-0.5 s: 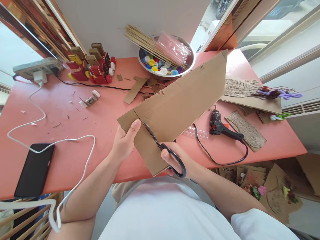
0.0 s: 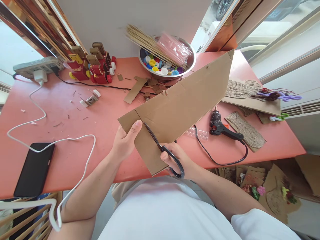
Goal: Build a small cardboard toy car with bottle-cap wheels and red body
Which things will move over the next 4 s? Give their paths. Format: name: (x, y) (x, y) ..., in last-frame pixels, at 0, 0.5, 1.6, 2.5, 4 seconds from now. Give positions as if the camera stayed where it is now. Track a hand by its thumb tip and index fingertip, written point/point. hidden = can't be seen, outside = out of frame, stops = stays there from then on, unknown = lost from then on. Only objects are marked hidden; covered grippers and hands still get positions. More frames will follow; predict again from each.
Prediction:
black-handled scissors: (163, 149) (163, 148) (159, 145) (157, 145) (176, 123)
left hand: (145, 118)/(147, 115) (145, 121)/(151, 119) (138, 119)/(136, 131) (139, 121)/(135, 134) (129, 112)/(127, 126)
right hand: (159, 153)/(164, 159) (158, 152)/(163, 156) (155, 150)/(157, 154) (153, 150)/(159, 153) (161, 126)/(176, 131)

